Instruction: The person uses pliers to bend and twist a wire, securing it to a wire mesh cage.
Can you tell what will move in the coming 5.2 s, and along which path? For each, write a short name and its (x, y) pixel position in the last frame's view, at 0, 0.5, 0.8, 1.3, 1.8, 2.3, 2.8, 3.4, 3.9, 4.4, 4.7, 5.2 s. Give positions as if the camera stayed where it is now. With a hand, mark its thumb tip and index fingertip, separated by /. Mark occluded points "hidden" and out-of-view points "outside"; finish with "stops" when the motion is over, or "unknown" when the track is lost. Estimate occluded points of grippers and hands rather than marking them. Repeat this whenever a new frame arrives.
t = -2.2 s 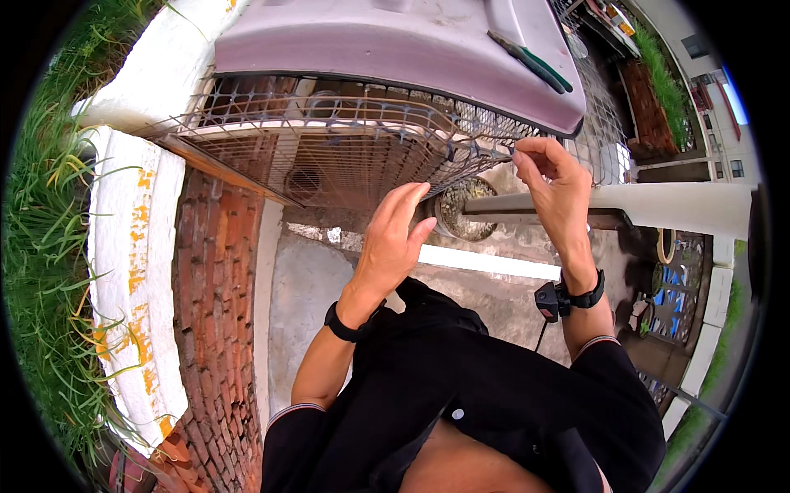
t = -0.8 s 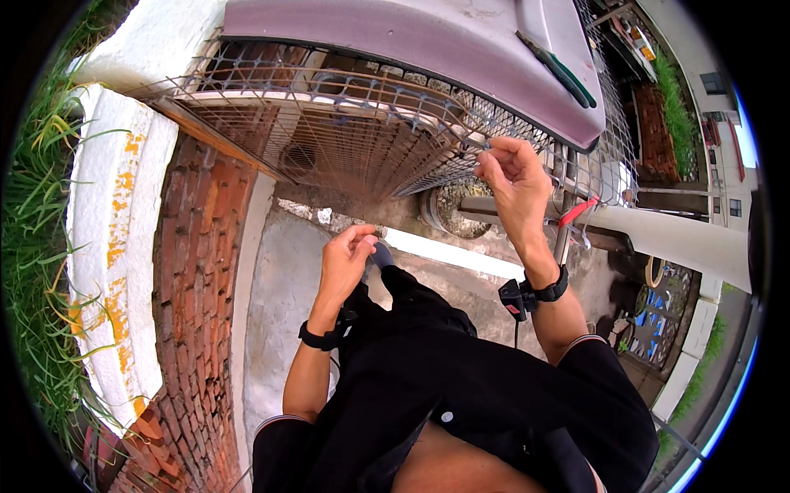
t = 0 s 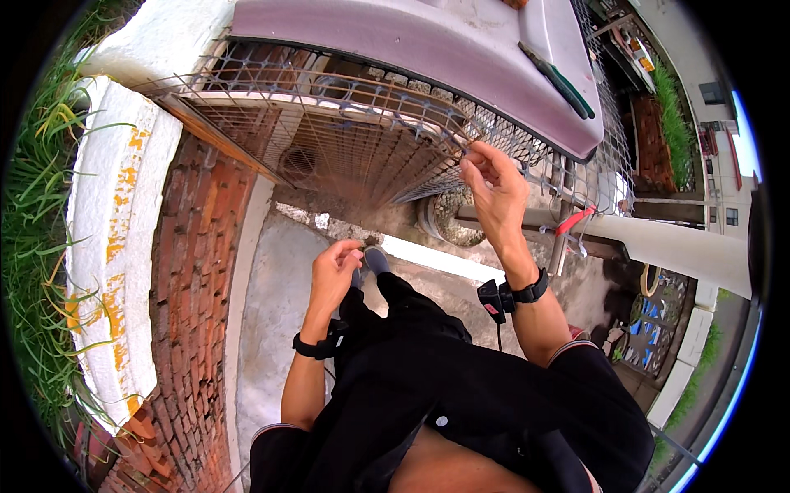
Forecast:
short piece of thin metal wire: (469, 145) (480, 140) (468, 130) (460, 134) (457, 133) (467, 133) stops
left hand: (356, 254)/(359, 244) (354, 254)/(357, 245) (347, 262)/(349, 253) (344, 264)/(346, 255) (346, 266)/(348, 258) (346, 271)/(347, 263) (341, 277)/(342, 268) (337, 276)/(339, 267) (334, 280)/(336, 270) stops
right hand: (466, 166)/(474, 143) (485, 165)/(488, 139) (460, 156)/(469, 119) (451, 157)/(459, 131) (451, 153)/(457, 128) (446, 153)/(466, 118) (467, 134)/(471, 127) (457, 154)/(468, 131) (449, 152)/(460, 144) (448, 152)/(460, 142) (445, 150)/(457, 139) (467, 142)/(470, 139)

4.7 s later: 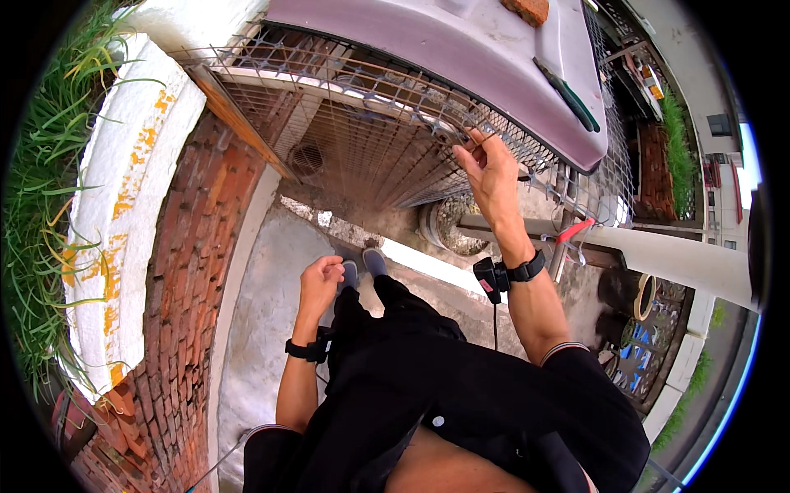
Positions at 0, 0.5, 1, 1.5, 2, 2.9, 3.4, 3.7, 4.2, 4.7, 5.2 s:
short piece of thin metal wire: (475, 139) (478, 134) (478, 136) (479, 141) (479, 143) (517, 146) (484, 134) stops
right hand: (459, 149)/(471, 140) (481, 142)/(484, 140) (479, 146)/(481, 142) (458, 161)/(476, 135) (462, 158)/(478, 142) (519, 169)/(534, 145) (478, 149)/(489, 128) (469, 152)/(480, 133) (471, 152)/(480, 125) (470, 151)/(478, 127) (465, 150)/(479, 132)

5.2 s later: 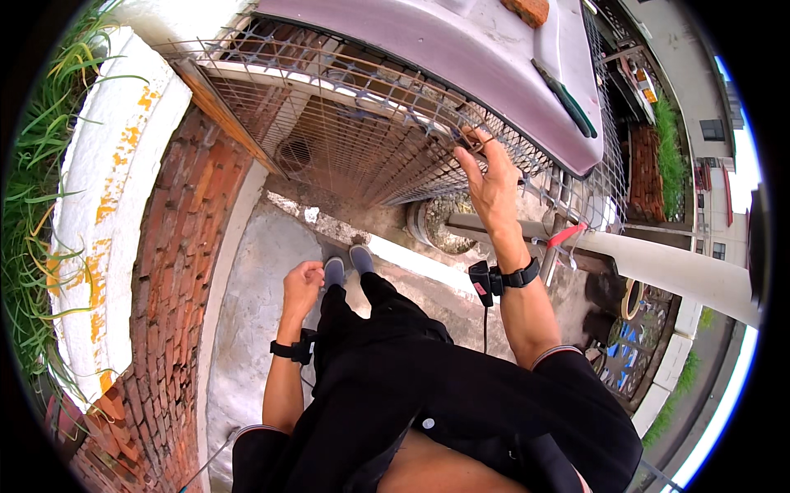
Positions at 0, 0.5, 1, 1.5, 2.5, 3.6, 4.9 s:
short piece of thin metal wire: (479, 141) (473, 141) (480, 136) (475, 137) (466, 136) hidden outside
left hand: (318, 273)/(321, 266) (308, 276)/(310, 268) (286, 287)/(287, 279) (279, 288)/(280, 281) (276, 297)/(280, 291) (314, 335)/(283, 311) (365, 484)/(374, 477)
right hand: (458, 152)/(473, 134) (454, 149)/(470, 130) (460, 150)/(481, 129) (475, 145)/(485, 134) (458, 147)/(473, 131) (359, 309)/(353, 297) outside

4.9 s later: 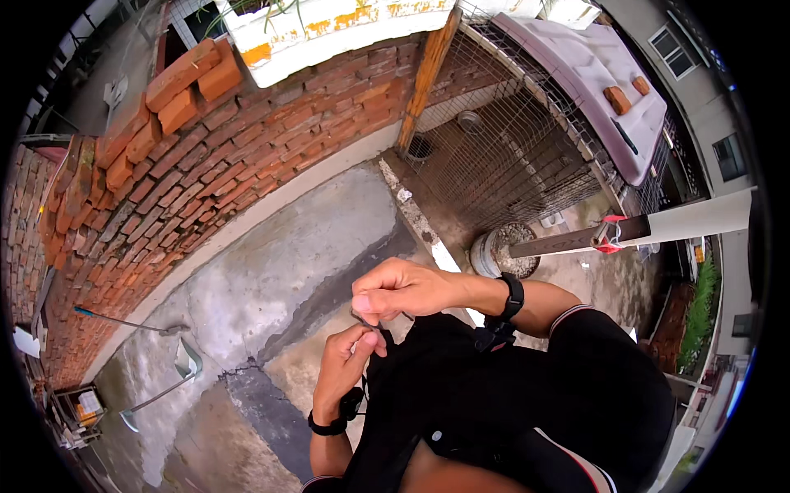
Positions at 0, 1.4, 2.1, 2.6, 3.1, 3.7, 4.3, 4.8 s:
short piece of thin metal wire: (368, 325) (515, 207) (531, 166) (556, 131) (553, 117) (560, 122) stops
left hand: (377, 333)/(384, 343) (488, 236)/(488, 245) (507, 185)/(507, 185) (542, 142)/(548, 132) (539, 128)/(543, 123) (538, 123)/(537, 122) (535, 125)/(532, 125) (534, 132)/(530, 129)
right hand: (360, 302)/(385, 321) (514, 203)/(525, 179) (532, 176)/(543, 148) (557, 135)/(566, 113) (553, 120)/(563, 101) (566, 127)/(579, 114) (562, 124)/(575, 116) (558, 121)/(569, 111)

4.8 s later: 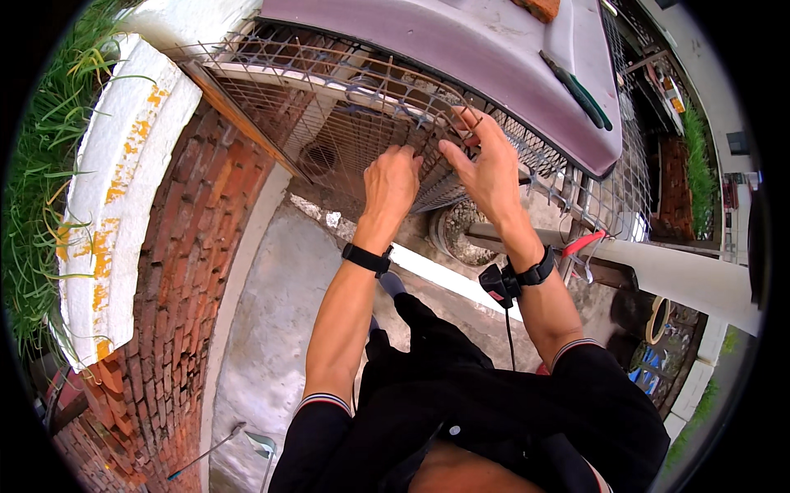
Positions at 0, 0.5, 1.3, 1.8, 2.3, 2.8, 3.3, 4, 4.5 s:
short piece of thin metal wire: (449, 129) (467, 123) (468, 124) (468, 126) (457, 114) (431, 121) (408, 115) (413, 291) (461, 245)
left hand: (417, 159)/(409, 153) (360, 249)/(354, 238) (331, 319)/(331, 314) (330, 326)/(330, 322) (347, 272)/(344, 262) (423, 134)/(415, 127) (377, 135)/(374, 131) (385, 310)/(385, 301) (462, 295)/(467, 287)
right hand: (445, 146)/(460, 111) (440, 147)/(459, 104) (447, 138)/(445, 97) (445, 141)/(445, 99) (437, 132)/(445, 97) (435, 143)/(440, 109) (437, 137)/(439, 104) (445, 271)/(436, 262) (476, 262)/(470, 252)

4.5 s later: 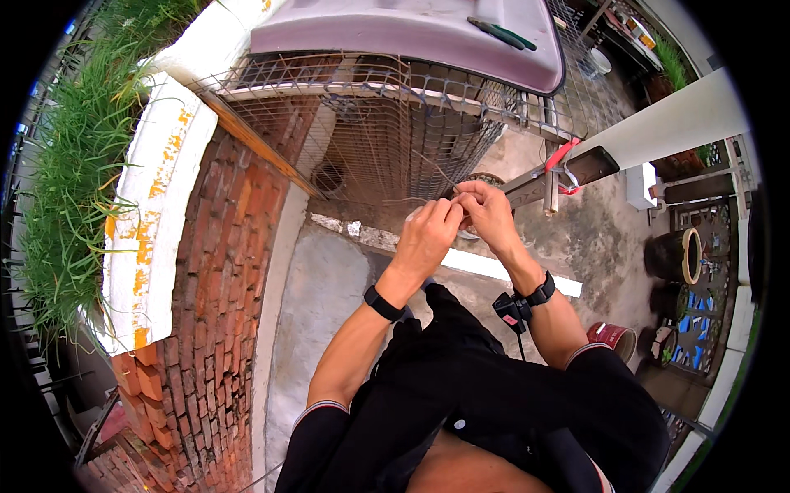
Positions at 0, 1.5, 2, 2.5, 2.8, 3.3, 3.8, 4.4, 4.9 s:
short piece of thin metal wire: (442, 179) (433, 144) (433, 148) (440, 211) (446, 225) (435, 247) (456, 236) (418, 233) (391, 230)
left hand: (454, 219)/(456, 210) (371, 278)/(370, 274) (373, 276)/(371, 272) (406, 219)/(413, 220) (404, 229)/(413, 232) (395, 258)/(401, 266) (404, 263)/(414, 272) (409, 273)/(425, 280) (411, 268)/(425, 263)
right hand: (462, 194)/(456, 189) (435, 141)/(429, 141) (439, 144)/(435, 144) (478, 207)/(471, 201) (461, 238)/(453, 228) (449, 251)/(444, 231) (409, 274)/(418, 200) (400, 253)/(405, 219) (392, 254)/(397, 233)

